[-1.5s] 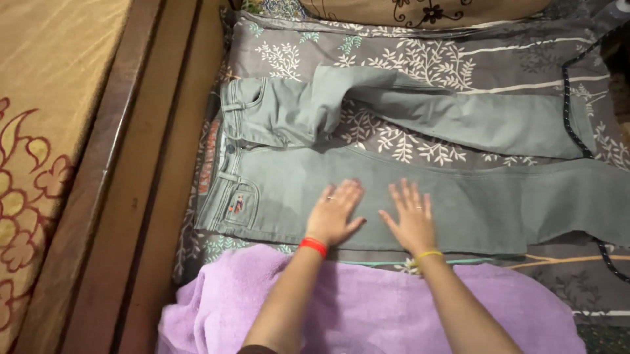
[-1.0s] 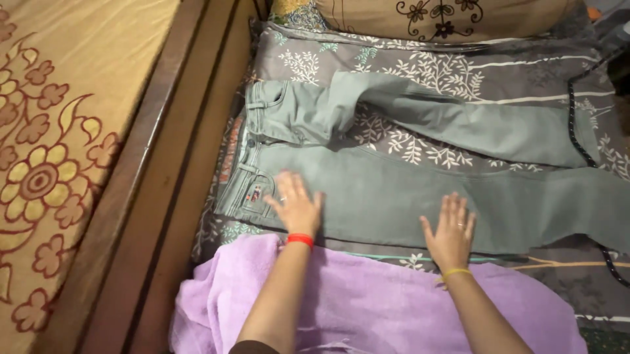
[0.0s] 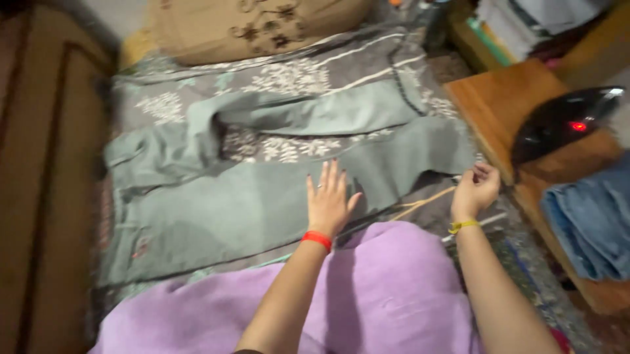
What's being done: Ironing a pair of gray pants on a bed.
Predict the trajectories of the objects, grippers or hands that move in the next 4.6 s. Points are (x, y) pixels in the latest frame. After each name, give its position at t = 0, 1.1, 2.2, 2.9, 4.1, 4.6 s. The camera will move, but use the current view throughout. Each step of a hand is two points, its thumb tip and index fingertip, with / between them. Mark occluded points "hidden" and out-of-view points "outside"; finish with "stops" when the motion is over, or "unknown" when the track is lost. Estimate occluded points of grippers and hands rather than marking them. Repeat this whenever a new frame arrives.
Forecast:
black electric iron: (563, 123) (563, 123) (561, 124) (530, 97) (325, 195) (329, 194)
gray pants: (258, 184) (278, 183) (266, 182) stops
left hand: (359, 194)/(342, 170) (432, 169)/(436, 146) (439, 176)/(434, 159) (419, 189)/(417, 170) (261, 246)/(236, 213) (263, 243)/(238, 209)
right hand: (469, 168)/(475, 165) (461, 157)/(476, 146) (535, 143)/(570, 150) (554, 93)/(563, 101) (313, 175)/(336, 169) (319, 170)/(342, 169)

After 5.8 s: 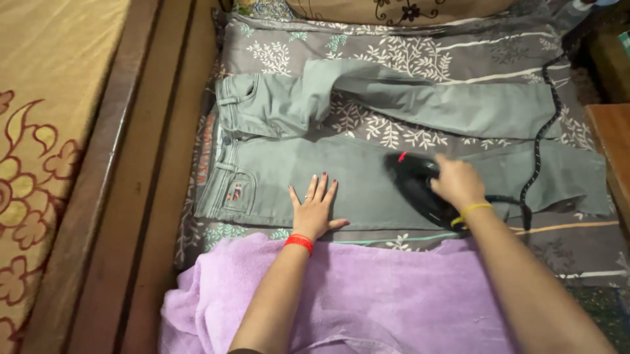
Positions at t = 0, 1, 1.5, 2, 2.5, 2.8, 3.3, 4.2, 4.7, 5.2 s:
black electric iron: (428, 190) (401, 184) (394, 173) (381, 173) (370, 164) (366, 162) (376, 167) (443, 195) (447, 202) (413, 222)
left hand: (346, 225)/(334, 181) (349, 227)/(323, 176) (349, 227)/(323, 176) (351, 228)/(321, 176) (348, 207)/(312, 172) (349, 208)/(313, 173) (349, 207)/(313, 172) (350, 208)/(316, 172) (348, 210)/(316, 174) (256, 209)/(223, 213)
right hand: (433, 184)/(436, 167) (408, 176)/(411, 161) (400, 163)/(405, 147) (389, 164)/(388, 149) (376, 155)/(380, 137) (373, 151)/(377, 134) (383, 156)/(387, 140) (454, 178)/(465, 169) (456, 191)/(456, 171) (428, 219)/(416, 197)

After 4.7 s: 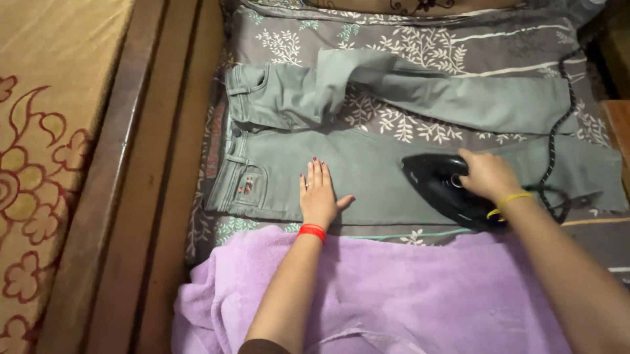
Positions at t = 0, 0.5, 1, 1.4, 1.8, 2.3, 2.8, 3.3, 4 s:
black electric iron: (453, 190) (419, 210) (404, 208) (417, 207) (372, 207) (417, 208) (387, 213) (434, 215) (427, 215)
left hand: (353, 199)/(320, 162) (259, 198)/(226, 203) (253, 224)/(252, 219) (264, 209)/(256, 194) (278, 191)/(257, 175) (337, 211)/(320, 173) (323, 221)/(320, 176) (317, 221)/(314, 177) (314, 218)/(314, 178)
right hand: (461, 179)/(462, 159) (434, 207)/(423, 185) (419, 206)/(404, 187) (433, 205)/(422, 186) (383, 203)/(376, 189) (432, 207)/(418, 188) (403, 212)/(395, 197) (451, 215)/(439, 195) (442, 216)/(430, 198)

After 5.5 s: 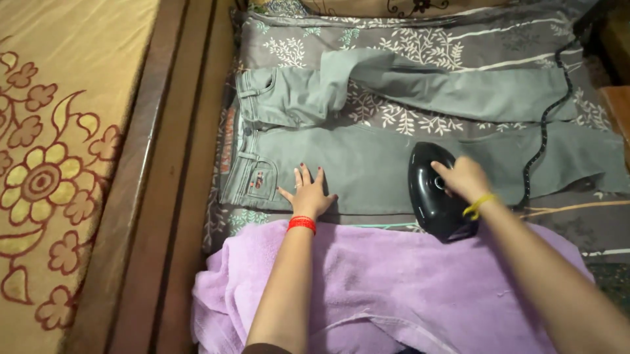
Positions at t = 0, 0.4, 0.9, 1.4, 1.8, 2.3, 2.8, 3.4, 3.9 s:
black electric iron: (440, 191) (434, 174) (450, 189) (448, 178) (453, 181) (439, 186) (423, 186) (421, 181) (413, 185)
left hand: (337, 198)/(320, 168) (340, 201)/(328, 167) (342, 203)/(330, 167) (342, 202)/(330, 166) (341, 202)/(329, 166) (338, 199)/(326, 167) (322, 191)/(314, 166) (317, 190)/(314, 167) (302, 181)/(309, 166)
right hand: (434, 163)/(453, 178) (431, 145)/(456, 149) (449, 161)/(472, 167) (449, 148)/(473, 153) (452, 151)/(475, 158) (450, 180)/(444, 160) (435, 186)/(433, 170) (431, 170)/(437, 161) (424, 183)/(425, 170)

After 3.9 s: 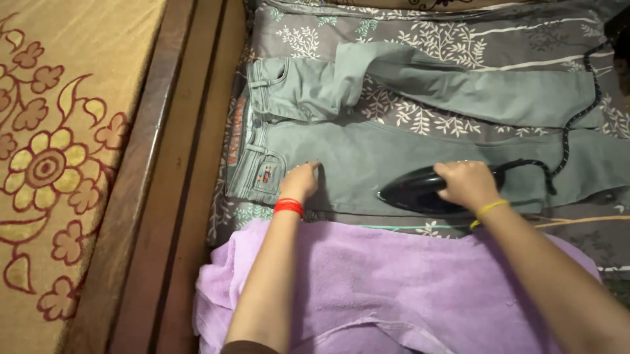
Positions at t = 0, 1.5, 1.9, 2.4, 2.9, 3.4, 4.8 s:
black electric iron: (428, 190) (344, 186) (370, 187) (332, 192) (374, 188) (330, 192) (372, 192)
left hand: (312, 179)/(319, 165) (282, 174)/(277, 172) (287, 179)/(278, 184) (288, 178)/(282, 180) (286, 178)/(280, 181) (282, 174)/(281, 176) (272, 168)/(263, 162)
right hand: (439, 188)/(442, 175) (352, 182)/(354, 171) (379, 182)/(382, 172) (341, 184)/(342, 176) (384, 184)/(387, 174) (340, 186)/(341, 177) (370, 182)/(381, 171)

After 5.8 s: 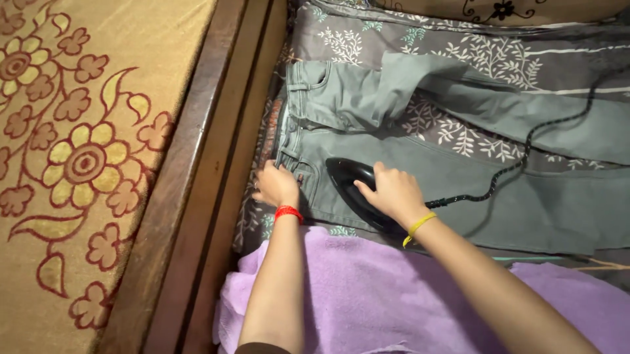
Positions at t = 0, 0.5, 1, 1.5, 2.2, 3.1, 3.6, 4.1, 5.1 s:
black electric iron: (366, 197) (347, 178) (373, 201) (368, 184) (386, 189) (401, 189) (413, 201) (411, 183) (427, 185)
left hand: (283, 167)/(273, 164) (286, 169)/(274, 162) (322, 177)/(300, 149) (328, 183)/(321, 159) (351, 192)/(335, 159) (362, 224)/(339, 164) stops
right hand: (356, 181)/(380, 176) (334, 163)/(358, 157) (364, 184)/(390, 184) (360, 162)/(385, 164) (380, 164)/(405, 169) (395, 164)/(421, 168) (406, 175)/(432, 179) (405, 158)/(430, 161) (419, 161)/(446, 160)

